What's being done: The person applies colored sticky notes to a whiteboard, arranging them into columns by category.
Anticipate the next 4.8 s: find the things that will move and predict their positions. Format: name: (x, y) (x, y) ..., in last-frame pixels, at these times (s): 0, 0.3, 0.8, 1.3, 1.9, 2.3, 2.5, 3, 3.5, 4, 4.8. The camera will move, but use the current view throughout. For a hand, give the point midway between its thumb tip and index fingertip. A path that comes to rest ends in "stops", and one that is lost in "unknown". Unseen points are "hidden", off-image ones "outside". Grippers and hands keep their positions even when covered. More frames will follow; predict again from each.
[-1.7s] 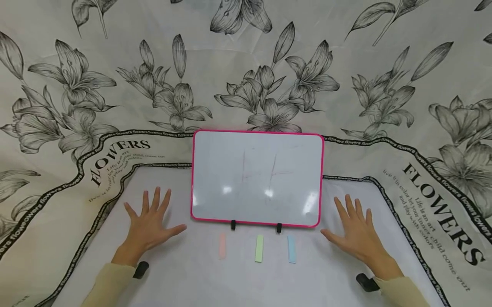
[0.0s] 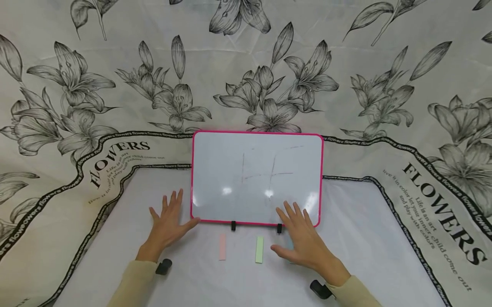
left hand: (199, 203) (200, 203) (202, 200) (199, 203) (200, 218) (201, 224) (203, 225) (205, 227) (205, 227) (203, 229) (216, 259)
right hand: (281, 226) (272, 229) (257, 234) (243, 240) (231, 249) (227, 250) (228, 251) (228, 253) (227, 251) (227, 253) (230, 244)

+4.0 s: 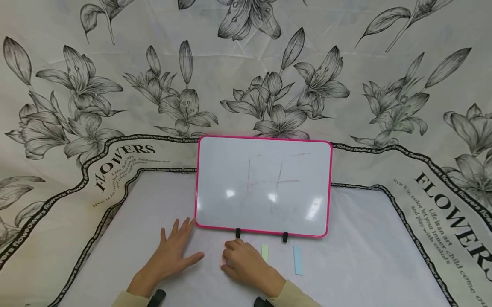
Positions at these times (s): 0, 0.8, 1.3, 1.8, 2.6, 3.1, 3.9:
pink sticky note strip: hidden (226, 254) (226, 254) (227, 252) (229, 249) (230, 245) (231, 240)
left hand: (207, 235) (220, 268) (230, 275) stops
right hand: (232, 262) (235, 252) (236, 250) (237, 248) (240, 245) (241, 239) (244, 232)

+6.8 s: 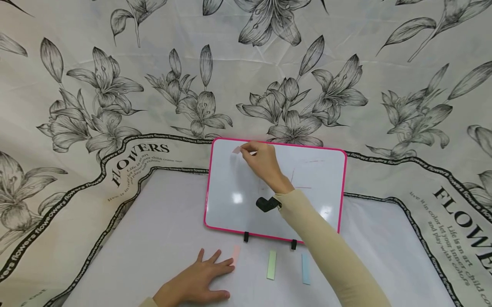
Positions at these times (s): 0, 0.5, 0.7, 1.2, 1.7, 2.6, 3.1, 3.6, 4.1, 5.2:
pink sticky note strip: (238, 150) (237, 150) (235, 154) (234, 159) (234, 160) (234, 156) (235, 157) (236, 161) (236, 161) hidden
left hand: (240, 279) (240, 278) (239, 278) (240, 278) (236, 258) (225, 173) (233, 166) (235, 161) (235, 162) (243, 167)
right hand: (249, 150) (245, 150) (242, 155) (241, 169) (243, 175) (240, 174) (239, 181) (239, 182) (239, 185) (239, 193)

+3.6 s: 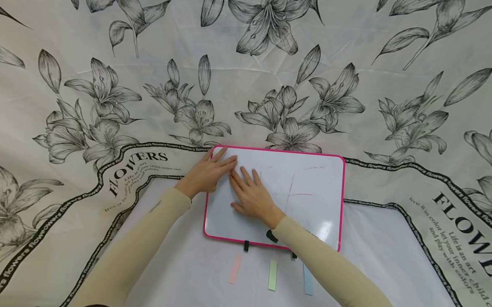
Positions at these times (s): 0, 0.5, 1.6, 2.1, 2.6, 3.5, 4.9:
right hand: (238, 189) (238, 192) (238, 201) (238, 204) (239, 206) (238, 207) (243, 232)

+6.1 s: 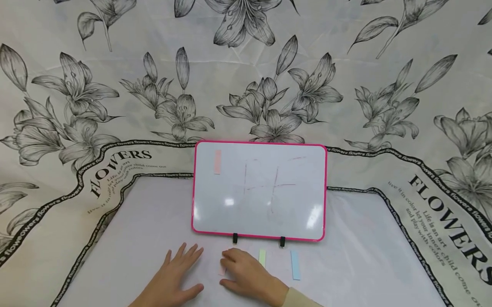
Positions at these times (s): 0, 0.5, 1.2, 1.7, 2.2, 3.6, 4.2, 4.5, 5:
pink sticky note strip: hidden hidden (222, 263) (224, 258) (226, 256) (232, 239) (238, 216) (234, 207) (226, 202)
left hand: (211, 265) (214, 270) (219, 275) (226, 280) stops
right hand: (229, 271) (231, 269) (231, 256) (233, 252) (234, 251) (244, 232) (250, 215) (245, 207) (238, 200)

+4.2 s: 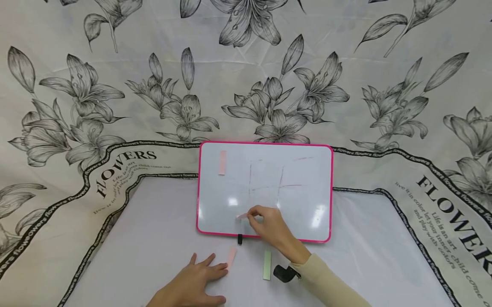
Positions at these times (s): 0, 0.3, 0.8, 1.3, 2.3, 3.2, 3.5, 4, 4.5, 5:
pink sticky note strip: (243, 217) (239, 207) (230, 202) (224, 191) (223, 178) (221, 183) stops
right hand: (255, 216) (250, 208) (243, 201) (236, 189) (233, 175) (229, 185) (228, 192) (229, 192) (229, 194) (229, 197)

